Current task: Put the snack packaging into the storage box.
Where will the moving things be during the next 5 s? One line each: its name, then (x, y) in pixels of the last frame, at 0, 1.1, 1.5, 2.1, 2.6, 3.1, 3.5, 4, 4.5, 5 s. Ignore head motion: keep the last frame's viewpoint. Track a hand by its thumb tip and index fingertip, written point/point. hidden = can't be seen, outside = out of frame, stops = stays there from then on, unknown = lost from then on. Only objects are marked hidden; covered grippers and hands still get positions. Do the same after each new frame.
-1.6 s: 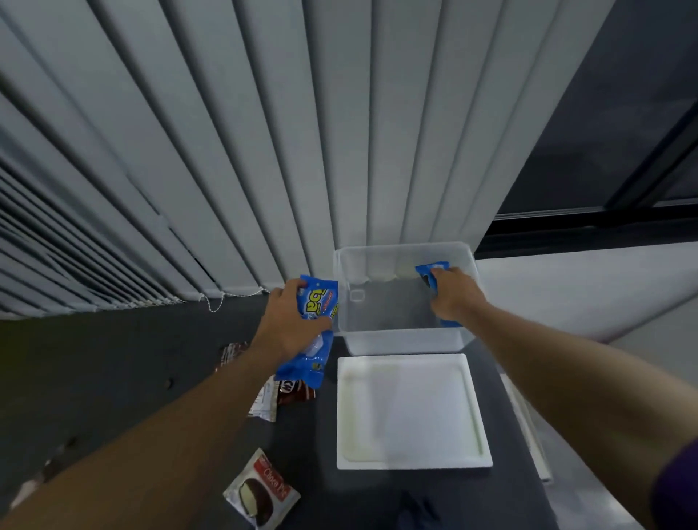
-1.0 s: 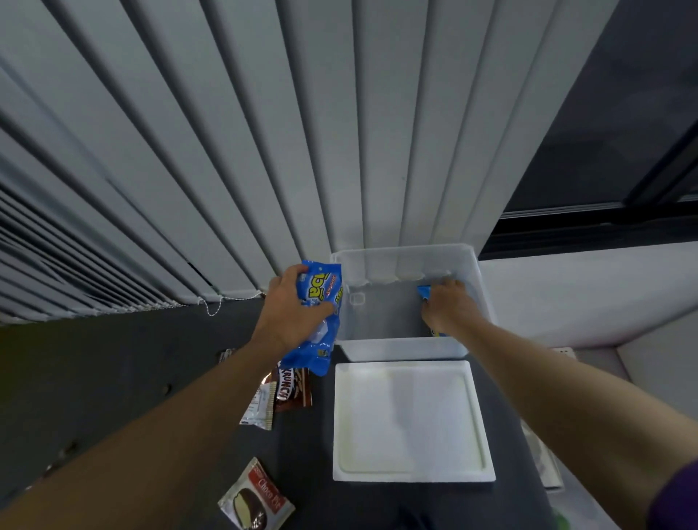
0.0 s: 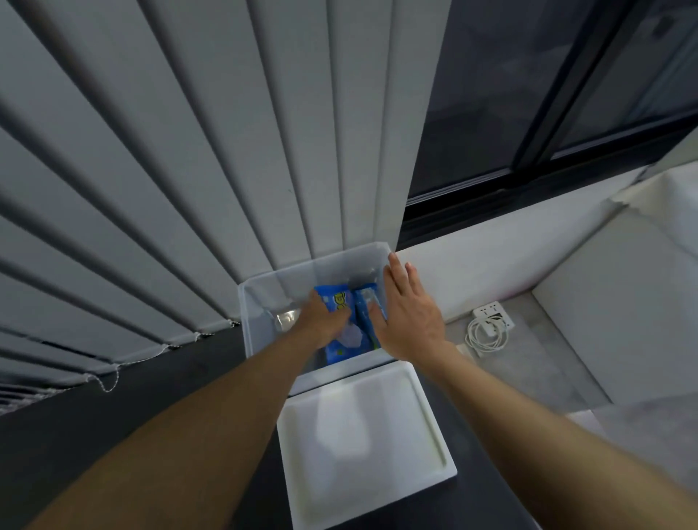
Choco Pie packet: outside outside outside outside outside outside (208, 442) (306, 321) (297, 331) (299, 325)
small white snack packet: (196, 478) (196, 478) (196, 478) (196, 478) (196, 478) (162, 487) (145, 446) (174, 404) (162, 408) (208, 342)
left hand: (349, 312)/(328, 300) (316, 329)/(301, 287) (237, 366)/(214, 320) (145, 509)/(116, 458) (172, 518)/(157, 454) outside/(129, 504) (146, 484)/(121, 460) (178, 429)/(145, 404) (167, 428)/(135, 405) (217, 361)/(192, 333)
right hand: (371, 300)/(390, 261) (365, 303)/(379, 266) (299, 329)/(310, 286) (183, 478)/(191, 425) outside outside (191, 459)/(182, 425) (300, 318)/(301, 308) (295, 330)/(290, 306) (379, 307)/(389, 261)

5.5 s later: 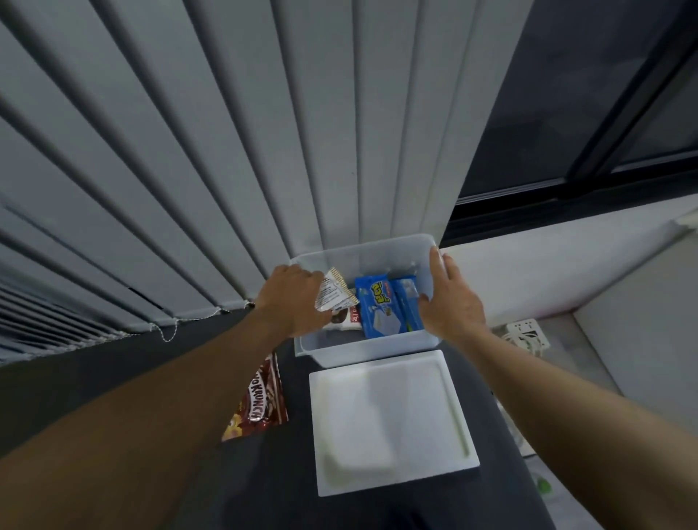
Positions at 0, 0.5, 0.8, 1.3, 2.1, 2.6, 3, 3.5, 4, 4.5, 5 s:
small white snack packet: (334, 292) (353, 329) (353, 333) (351, 331) (344, 331) (340, 332) (340, 332) (340, 332) (340, 332) (340, 332) hidden
brown Koko Krunch bag: (253, 401) (253, 401) (253, 401) (253, 401) (253, 401) (253, 401) (237, 398) (210, 388) (251, 312) (359, 283) (364, 310)
left hand: (334, 309)/(321, 275) (352, 338)/(352, 297) (337, 331)/(355, 308) (347, 330)/(348, 301) (234, 348)/(218, 318) (193, 401)/(180, 369) (185, 433)/(180, 389) (157, 427)/(159, 386) (202, 348)/(194, 302) (319, 303)/(321, 267) (334, 321)/(333, 295)
right hand: (422, 295)/(437, 246) (418, 295)/(436, 245) (418, 294)/(437, 244) (419, 296)/(436, 244) (298, 321)/(309, 285) (229, 390)/(231, 355) (247, 417)/(262, 370) (231, 385)/(226, 358) (284, 312)/(288, 276) (393, 277)/(394, 256) (380, 322)/(377, 284)

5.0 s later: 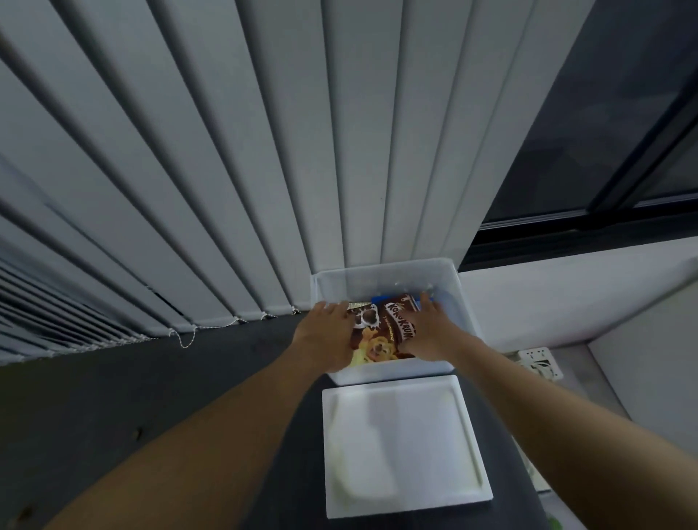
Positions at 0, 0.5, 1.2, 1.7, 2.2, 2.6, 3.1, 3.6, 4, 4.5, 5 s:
white storage box lid: (404, 445) (404, 445) (404, 445) (404, 445) (404, 445) (395, 443) (400, 445) (403, 434) (394, 367) (394, 339) (392, 311)
left hand: (352, 340)/(352, 313) (349, 348)/(357, 312) (352, 326)/(351, 293) (337, 357)/(328, 314) (336, 442)/(311, 392) (346, 480)/(324, 429) (347, 464)/(315, 432) (330, 438)/(333, 420) (311, 377)/(311, 353) (319, 350)/(318, 334) (324, 327)/(315, 293)
right hand: (397, 344)/(395, 305) (379, 353)/(379, 321) (384, 317)/(396, 292) (385, 353)/(396, 315) (408, 432)/(419, 395) (433, 456)/(457, 415) (460, 448)/(472, 429) (481, 427)/(479, 421) (478, 367)/(472, 347) (482, 336)/(469, 331) (466, 307)/(458, 292)

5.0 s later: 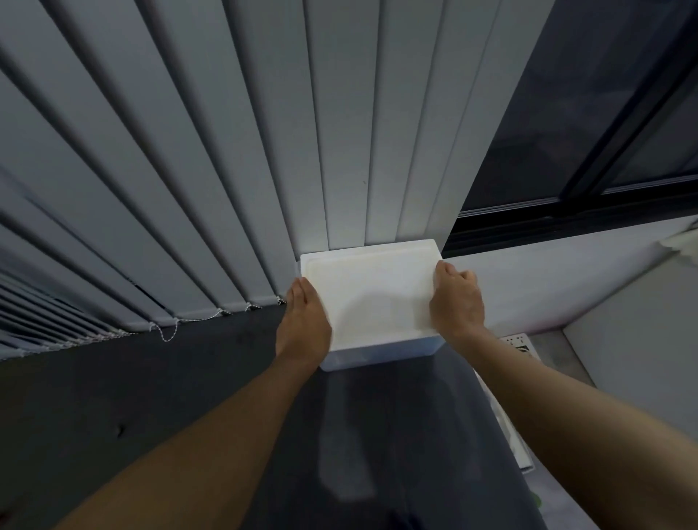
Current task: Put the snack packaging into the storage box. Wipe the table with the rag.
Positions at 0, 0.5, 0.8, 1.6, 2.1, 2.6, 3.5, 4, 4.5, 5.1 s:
left hand: (310, 312)/(300, 280) (357, 295)/(318, 264) (357, 288)/(338, 256) (354, 287)/(335, 257) (353, 286)/(330, 259) (351, 285)/(340, 258) (308, 330)/(299, 296) (219, 389)/(208, 344) (202, 461)/(199, 405) outside
right hand: (448, 289)/(440, 275) (400, 274)/(428, 244) (391, 275)/(413, 248) (374, 282)/(393, 254) (366, 288)/(389, 255) (374, 288)/(394, 260) (347, 313)/(360, 281) (284, 352)/(297, 315) (275, 434)/(292, 385) outside/(98, 459)

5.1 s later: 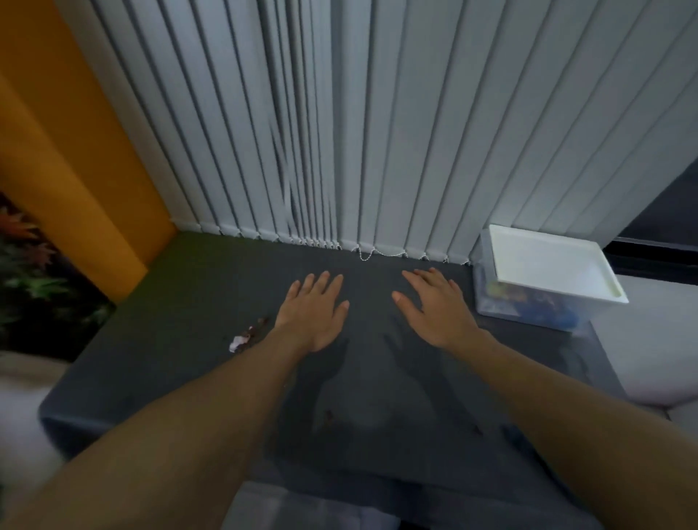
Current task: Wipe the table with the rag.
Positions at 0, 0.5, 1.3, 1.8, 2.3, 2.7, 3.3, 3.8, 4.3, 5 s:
left hand: (344, 299)/(337, 271) (205, 317)/(192, 290) outside outside outside outside outside outside outside outside
right hand: (398, 293)/(406, 271) (263, 300)/(272, 271) (52, 394)/(53, 364) outside (66, 521)/(79, 495) (127, 525)/(134, 510) outside/(128, 514) outside/(25, 527) outside (123, 518)/(129, 463)

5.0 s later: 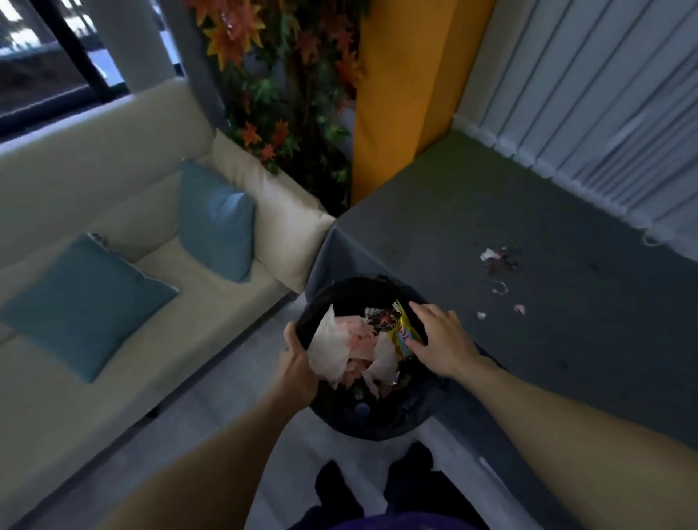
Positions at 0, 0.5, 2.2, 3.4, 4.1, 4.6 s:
trash bin with black liner: (365, 357) (395, 383) (449, 404) (465, 420) (441, 400) (411, 369)
dark blue rag: hidden hidden outside outside (641, 358) (571, 305)
left hand: (327, 362)/(301, 327) (356, 397)/(341, 343) (474, 426)/(442, 388) (483, 423)/(462, 379) (445, 408)/(426, 371) (414, 388)/(393, 351)
right hand: (406, 332)/(413, 298) (470, 336)/(477, 304) outside outside (657, 371)/(655, 368) (581, 317)/(579, 308)

